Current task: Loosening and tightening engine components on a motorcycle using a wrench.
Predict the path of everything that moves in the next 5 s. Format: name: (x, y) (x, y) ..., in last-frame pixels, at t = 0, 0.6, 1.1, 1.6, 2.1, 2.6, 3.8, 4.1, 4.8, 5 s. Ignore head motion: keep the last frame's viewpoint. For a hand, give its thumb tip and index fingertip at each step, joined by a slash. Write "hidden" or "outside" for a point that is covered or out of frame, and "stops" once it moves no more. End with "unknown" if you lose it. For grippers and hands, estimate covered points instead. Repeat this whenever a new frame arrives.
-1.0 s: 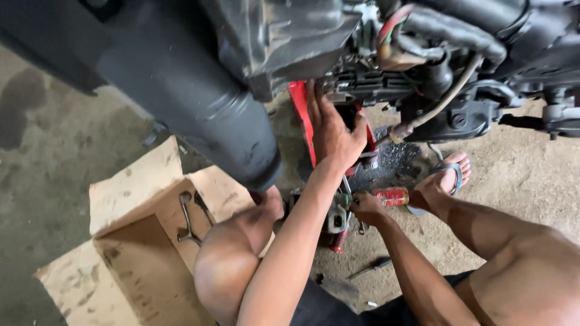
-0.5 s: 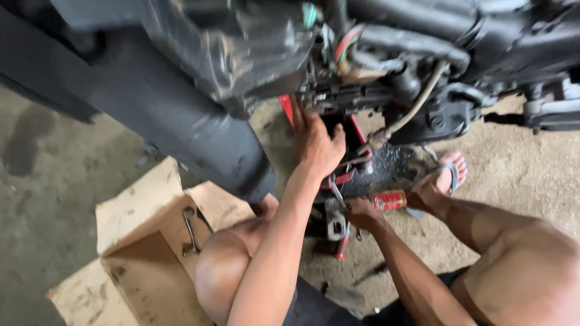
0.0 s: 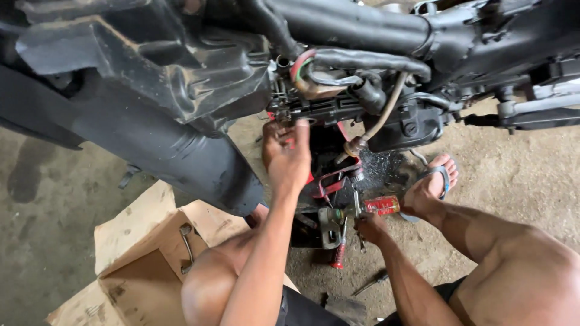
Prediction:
small silver wrench: (357, 206) (328, 177) hidden hidden hidden hidden hidden hidden hidden hidden
beige hose with metal end fitting: (388, 107) (388, 107) (409, 99) (401, 91) (401, 91) (417, 91) (406, 87) stops
left hand: (306, 116)/(282, 123) (302, 122)/(287, 129) (302, 123)/(288, 129) (303, 124)/(291, 133) (302, 126)/(290, 134) (350, 146)/(345, 127) (366, 119)/(359, 118) (357, 118)/(351, 132) (325, 146)/(323, 142) (303, 133)/(285, 127)
right hand: (352, 222)/(353, 226) (340, 185)/(342, 174) (340, 144)/(341, 137) (324, 117)/(325, 108) (322, 112)/(328, 111) (381, 150)/(374, 127) (403, 125)/(386, 105) (356, 142)/(349, 134) (337, 126)/(333, 109) (340, 126)/(330, 108)

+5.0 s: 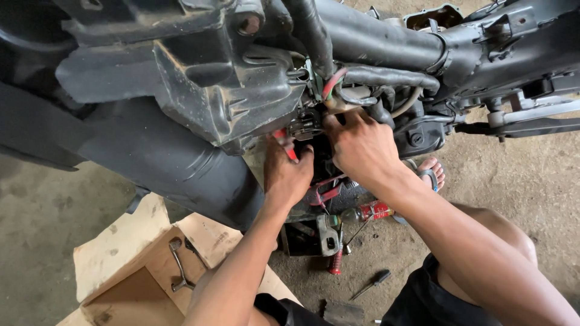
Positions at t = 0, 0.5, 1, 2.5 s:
left hand: (304, 146)/(284, 139) (317, 138)/(301, 125) (316, 136)/(303, 132) (317, 135)/(301, 132)
right hand: (341, 139)/(332, 120) (334, 128)/(330, 122) (327, 129)/(327, 119) (328, 135)/(329, 122)

